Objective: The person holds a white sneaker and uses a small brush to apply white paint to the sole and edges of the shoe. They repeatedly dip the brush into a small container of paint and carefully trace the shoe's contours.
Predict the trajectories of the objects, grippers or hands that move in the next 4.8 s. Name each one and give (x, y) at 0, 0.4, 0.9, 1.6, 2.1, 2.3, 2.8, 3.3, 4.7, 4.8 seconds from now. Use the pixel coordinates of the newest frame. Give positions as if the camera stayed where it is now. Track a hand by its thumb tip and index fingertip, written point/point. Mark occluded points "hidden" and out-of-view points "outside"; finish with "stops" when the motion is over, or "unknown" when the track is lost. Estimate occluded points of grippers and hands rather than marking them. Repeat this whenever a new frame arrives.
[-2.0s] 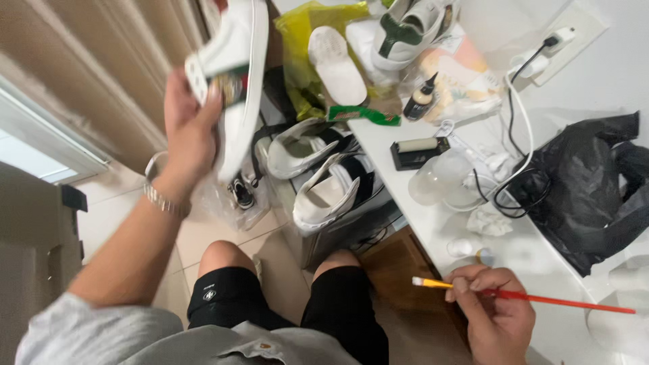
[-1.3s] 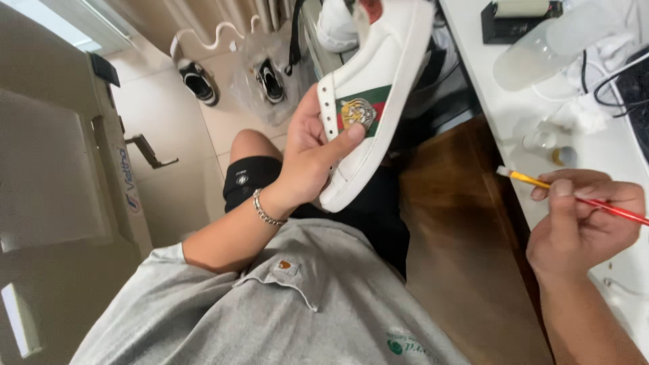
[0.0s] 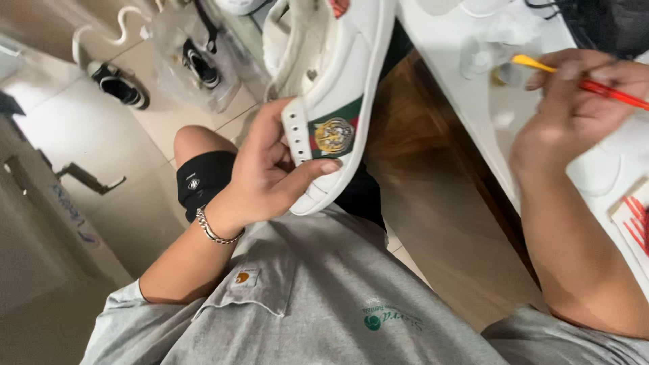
white sneaker with tiger patch: (340, 109) (368, 101) (372, 111) (378, 114) (373, 106) (371, 108) (361, 105) stops
red-handled paintbrush: (593, 87) (589, 89) (602, 92) (611, 96) (578, 84) (570, 92) (510, 172) (482, 200) (495, 213) (485, 230)
left hand: (331, 169)/(307, 107) (356, 144)/(349, 108) (362, 134)/(356, 90) (361, 128)/(362, 87) (356, 117)/(354, 81) (356, 119)/(356, 83) (360, 101)/(360, 87) (366, 91)/(364, 91) (359, 100)/(357, 83) (357, 102)/(356, 85)
right hand: (572, 64)/(599, 79) (532, 63)/(560, 72) (533, 60)/(555, 74) (528, 66)/(550, 74) (537, 61)/(558, 71) (554, 72)/(570, 88) (475, 159)/(510, 165) (430, 190)/(463, 192) (432, 193)/(453, 197) (415, 217)/(445, 216)

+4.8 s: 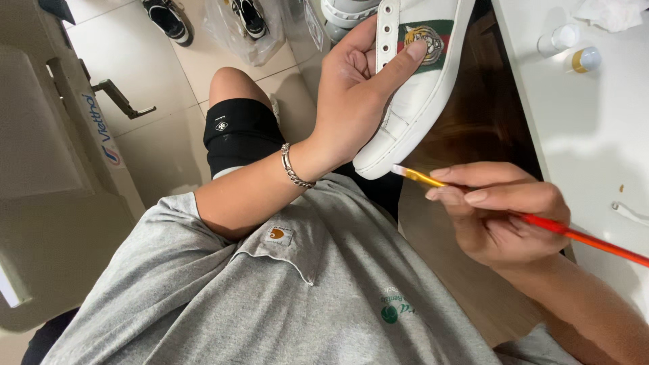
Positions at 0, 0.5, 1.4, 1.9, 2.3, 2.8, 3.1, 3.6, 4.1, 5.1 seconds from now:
white sneaker with tiger patch: (422, 53) (423, 54) (419, 59) (354, 51) (326, 54) (331, 48) (334, 44) (339, 48) (392, 49) (407, 64)
red-handled paintbrush: (532, 219) (550, 206) (592, 187) outside outside outside outside outside outside outside
left hand: (419, 46)/(421, 28) (420, 50)/(423, 25) (414, 58)/(413, 28) (337, 58)/(341, 23) (311, 61)/(312, 22) (314, 56)/(316, 34) (316, 50)/(319, 19) (321, 60)/(322, 17) (377, 58)/(380, 21) (393, 73)/(394, 38)
right hand: (450, 191)/(487, 195) (474, 166)/(490, 175) (519, 146)/(557, 158) outside outside outside outside outside outside (641, 40)/outside

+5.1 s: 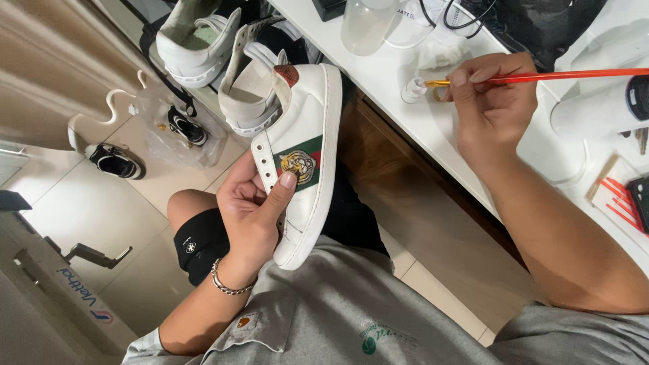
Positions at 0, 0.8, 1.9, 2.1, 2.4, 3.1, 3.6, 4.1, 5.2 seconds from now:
white sneaker with tiger patch: (299, 160) (302, 139) (301, 138) (295, 141) (293, 143) (290, 145) (292, 145) (296, 141) (306, 138)
red-handled paintbrush: (537, 76) (460, 160) (432, 232) (432, 251) (434, 251) (433, 255) (437, 240) (438, 243) (433, 217)
left hand: (290, 175)/(282, 144) (299, 147)/(287, 119) (296, 132)/(295, 129) (294, 137)/(289, 145) (295, 137)/(284, 154) (293, 140)/(284, 156) (296, 142)/(286, 154) (302, 143)/(292, 149) (311, 139)/(297, 125)
right hand: (457, 72)/(483, 79) (434, 158)/(465, 151) (379, 216)/(396, 221) (369, 237)/(389, 241) (372, 238)/(385, 242) (364, 239)/(378, 241) (374, 221)/(389, 224) (373, 227)/(388, 233) (375, 201)/(391, 208)

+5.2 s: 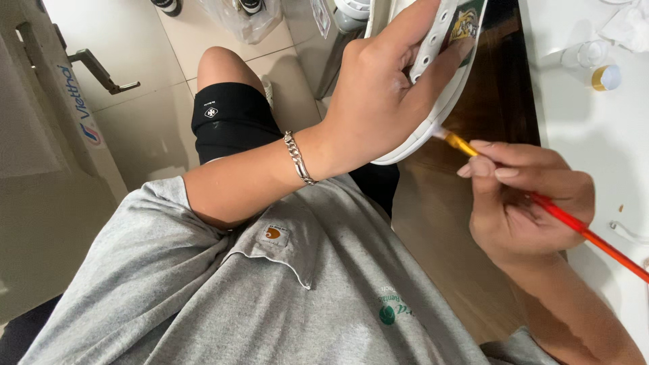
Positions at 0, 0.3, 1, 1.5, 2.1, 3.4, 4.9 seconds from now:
white sneaker with tiger patch: (456, 39) (457, 40) (453, 46) (456, 45) (450, 50) (449, 46) (445, 54)
red-handled paintbrush: (550, 207) (548, 207) (543, 214) (552, 211) (545, 232) (547, 241) (553, 237)
left hand: (459, 44)/(461, 14) (457, 52)/(462, 6) (453, 58)/outside (453, 63)/(453, 1) (457, 45)/(454, 41) (457, 37)/(453, 26) (444, 51)/(445, 18)
right hand: (482, 158)/(498, 175) (479, 161)/(497, 178) (470, 164)/(489, 179) (484, 158)/(506, 176) (467, 183)/(483, 199) (477, 183)/(501, 198) (486, 182)/(509, 203)

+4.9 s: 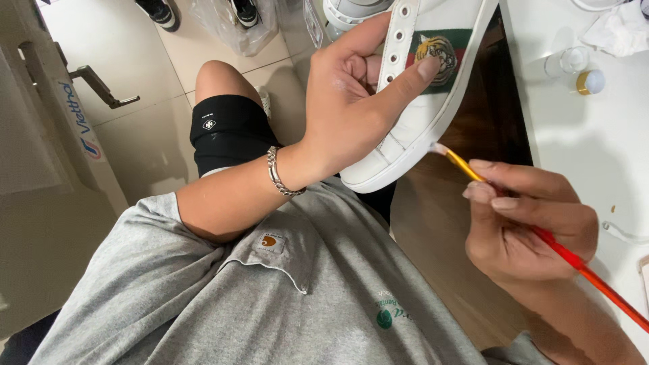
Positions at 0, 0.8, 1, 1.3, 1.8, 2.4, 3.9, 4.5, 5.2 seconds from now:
white sneaker with tiger patch: (434, 63) (430, 57) (428, 58) (427, 59) (426, 58) (423, 62) (426, 70) (426, 72) (427, 75)
red-handled paintbrush: (546, 236) (554, 255) (555, 256) (542, 260) (563, 244) (558, 248) (576, 259) (568, 246) outside
left hand: (432, 61)/(432, 30) (427, 61)/(422, 50) (425, 66)/(424, 25) (425, 66)/(423, 28) (428, 62)/(419, 20) (425, 66)/(415, 23) (421, 81)/(421, 44) (421, 81)/(422, 43) (419, 87)/(418, 66)
right hand: (479, 184)/(502, 204) (462, 197)/(493, 207) (453, 193)/(478, 198) (439, 196)/(459, 214) (463, 169)/(479, 188) (444, 180)/(461, 201) (470, 183)/(497, 199) (470, 193)/(488, 192) outside

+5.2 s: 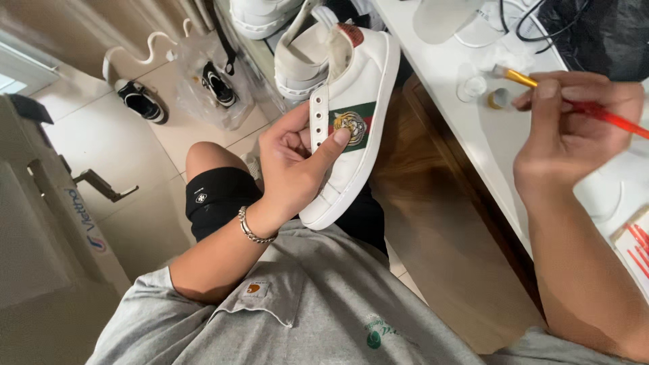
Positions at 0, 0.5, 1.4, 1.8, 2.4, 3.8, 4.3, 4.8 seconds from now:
red-handled paintbrush: (588, 108) (582, 108) (578, 114) (497, 173) (476, 213) (476, 225) (484, 208) (482, 214)
left hand: (346, 132)/(343, 116) (353, 135)/(349, 112) (356, 135)/(349, 119) (361, 133)/(338, 85) (367, 139)/(349, 95) (369, 145)/(354, 103) stops
right hand: (551, 81)/(578, 95) (529, 81)/(555, 92) (546, 86)/(572, 103) (460, 161)/(490, 163) (416, 197)/(433, 201) (408, 201)/(425, 212) (424, 186)/(436, 188) (416, 196)/(433, 197)

